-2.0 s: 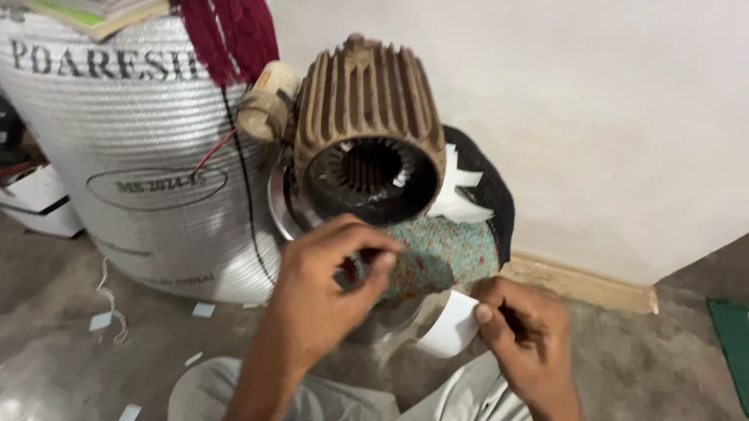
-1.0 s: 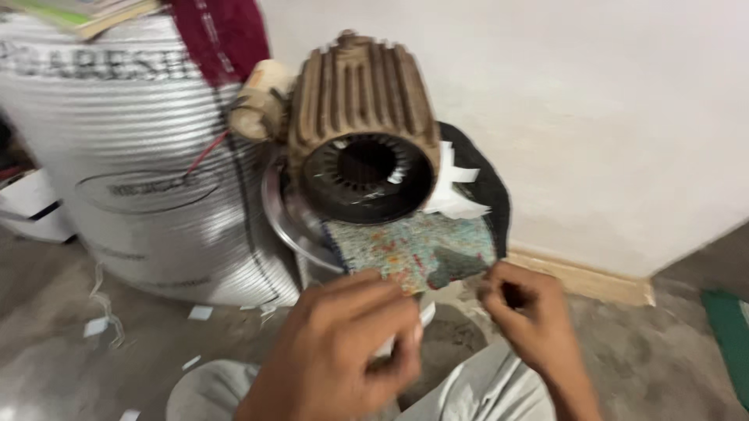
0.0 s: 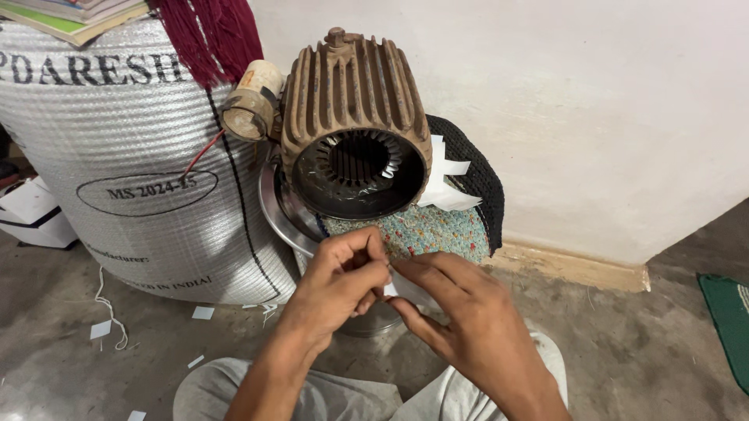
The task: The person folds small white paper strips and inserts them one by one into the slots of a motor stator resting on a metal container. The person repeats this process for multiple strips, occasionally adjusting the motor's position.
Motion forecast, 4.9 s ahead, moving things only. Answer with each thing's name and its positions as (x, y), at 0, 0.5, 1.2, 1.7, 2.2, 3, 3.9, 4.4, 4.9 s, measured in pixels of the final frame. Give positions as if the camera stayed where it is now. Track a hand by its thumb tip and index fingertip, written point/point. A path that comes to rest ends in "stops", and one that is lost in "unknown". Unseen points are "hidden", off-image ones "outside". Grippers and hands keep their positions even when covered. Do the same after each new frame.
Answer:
white paper strip: (412, 290) (421, 270) (407, 202) (430, 197) (449, 198) (441, 253) (447, 251) (445, 258) (443, 252)
left hand: (389, 270)/(378, 274) (388, 261)/(383, 260) (278, 38)/(272, 21) (359, 98)/(309, 76) (403, 177)/(397, 157) (404, 238)/(399, 241) (400, 256)/(400, 235) (402, 262)/(405, 254) (415, 257)/(410, 230)
right hand: (397, 308)/(404, 271) (396, 274)/(405, 254) (389, 203)/(407, 179) (409, 202)/(420, 177) (427, 209)/(436, 180) (413, 269)/(420, 235) (424, 265)/(432, 229) (418, 274)/(426, 239) (424, 265)/(432, 236)

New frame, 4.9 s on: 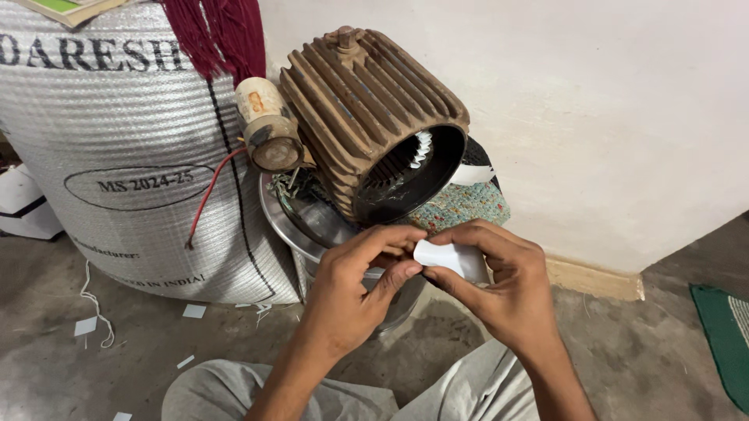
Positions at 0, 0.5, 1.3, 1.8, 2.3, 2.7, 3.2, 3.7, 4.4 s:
white paper strip: (449, 258) (451, 257) (436, 184) hidden hidden hidden (460, 216) (472, 241) (471, 254)
left hand: (421, 263)/(417, 235) (412, 252)/(414, 236) (363, 248)/(367, 243) (374, 257)/(380, 250) (383, 258)/(387, 252) (382, 258)/(385, 252) (431, 204)/(426, 190) (442, 236)/(440, 230) (441, 268)/(444, 242)
right hand: (428, 271)/(437, 241) (429, 265)/(441, 239) (420, 175)/(426, 169) (426, 182)/(425, 171) (428, 178)/(426, 170) (428, 174)/(436, 168) (443, 220)/(450, 191) (450, 259)/(454, 220) (456, 264)/(462, 239)

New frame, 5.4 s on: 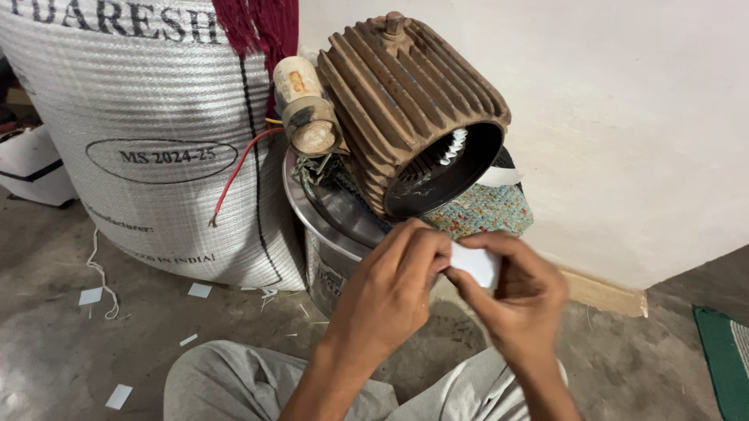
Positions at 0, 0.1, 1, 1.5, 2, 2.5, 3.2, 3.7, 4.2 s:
white paper strip: (473, 264) (468, 266) (472, 272) (451, 285) (448, 287) (455, 286) (467, 288) (455, 277) (454, 297)
left hand: (440, 258)/(439, 250) (436, 258)/(434, 250) (442, 267)/(447, 258) (427, 265)/(413, 273) (421, 271)/(409, 273) (432, 301)/(426, 280) (426, 278)/(425, 279) (447, 287)/(439, 262) (447, 309)/(440, 279)
right hand: (454, 274)/(467, 240) (446, 272)/(462, 243) (445, 280)/(464, 248) (419, 305)/(441, 263) (427, 305)/(435, 268) (438, 298)/(450, 270) (445, 296)/(448, 276) (448, 299)/(453, 262) (458, 307)/(464, 283)

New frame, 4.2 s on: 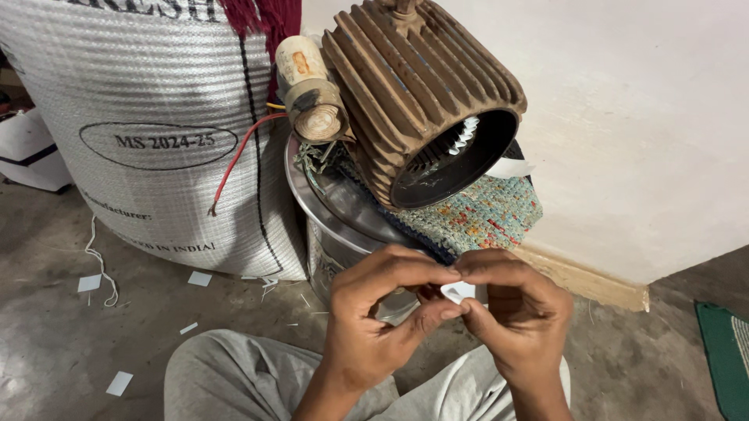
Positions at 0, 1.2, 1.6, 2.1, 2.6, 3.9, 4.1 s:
white paper strip: (459, 291) hidden hidden hidden hidden (440, 320) hidden
left hand: (453, 304)/(446, 273) outside (434, 51)/outside (444, 50)/outside (437, 55)/(414, 1) (436, 324)/(417, 319) (423, 322)/(404, 327)
right hand: (462, 301)/(469, 276) (455, 165)/(465, 159) (457, 164)/(462, 162) (468, 161)/(471, 149) (475, 169)/(463, 154) (443, 325)/(454, 336) (439, 333)/(450, 337)

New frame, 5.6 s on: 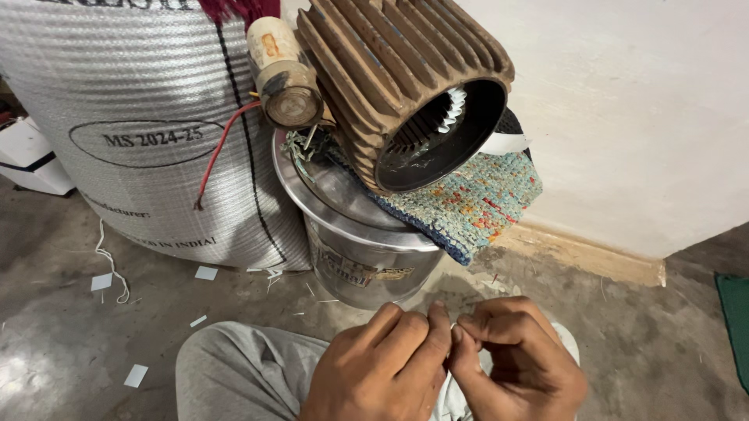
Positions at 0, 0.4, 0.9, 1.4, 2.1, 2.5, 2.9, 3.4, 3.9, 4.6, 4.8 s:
white paper strip: (452, 332) (421, 302) (428, 331) (446, 340) (433, 323) (434, 344) (439, 356) (432, 343) (438, 353) (439, 356) (436, 361)
left hand: (437, 359)/(435, 316) (436, 371)/(444, 339) (447, 347)/(438, 330) (400, 298)/(381, 298) (433, 352)/(432, 324) (433, 344)/(428, 321) (440, 354)/(418, 344) (429, 330)/(407, 320) (433, 348)/(427, 328) (453, 362)/(433, 382) (446, 365)/(425, 390)
right hand: (456, 330)/(469, 328) (496, 297)/(498, 289) (457, 356)/(469, 341) (452, 363)/(460, 369) (458, 341)/(461, 329) (444, 346)/(455, 333) (439, 362)/(455, 354) (446, 361)/(454, 352) (454, 349)/(466, 342) (457, 358)/(465, 351) (453, 361)/(459, 349)

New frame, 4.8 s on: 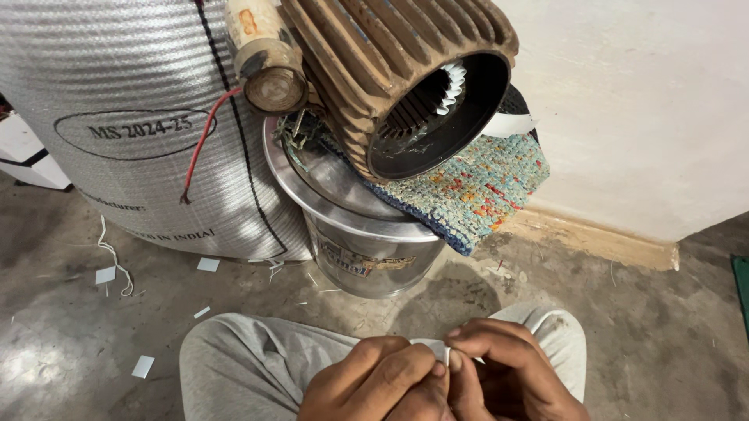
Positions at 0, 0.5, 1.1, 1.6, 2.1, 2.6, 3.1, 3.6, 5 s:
white paper strip: (438, 352) (429, 348) (429, 356) (429, 404) (342, 368) (421, 394) (428, 362) (422, 347) (425, 334)
left hand: (447, 358)/(425, 384) (431, 369)/(415, 376) (425, 363)/(410, 341) (422, 389)/(417, 379) (335, 335)/(337, 329) (404, 395)/(406, 385) (405, 363)/(407, 350) (370, 325)/(367, 311) (423, 334)/(412, 328)
right hand: (455, 351)/(461, 339) (478, 346)/(479, 331) (440, 363)/(445, 347) (433, 388)/(471, 376) (472, 406)/(506, 403) (431, 394)/(471, 375) (420, 376)/(428, 338) (434, 361)/(443, 327) (435, 353)/(442, 328)

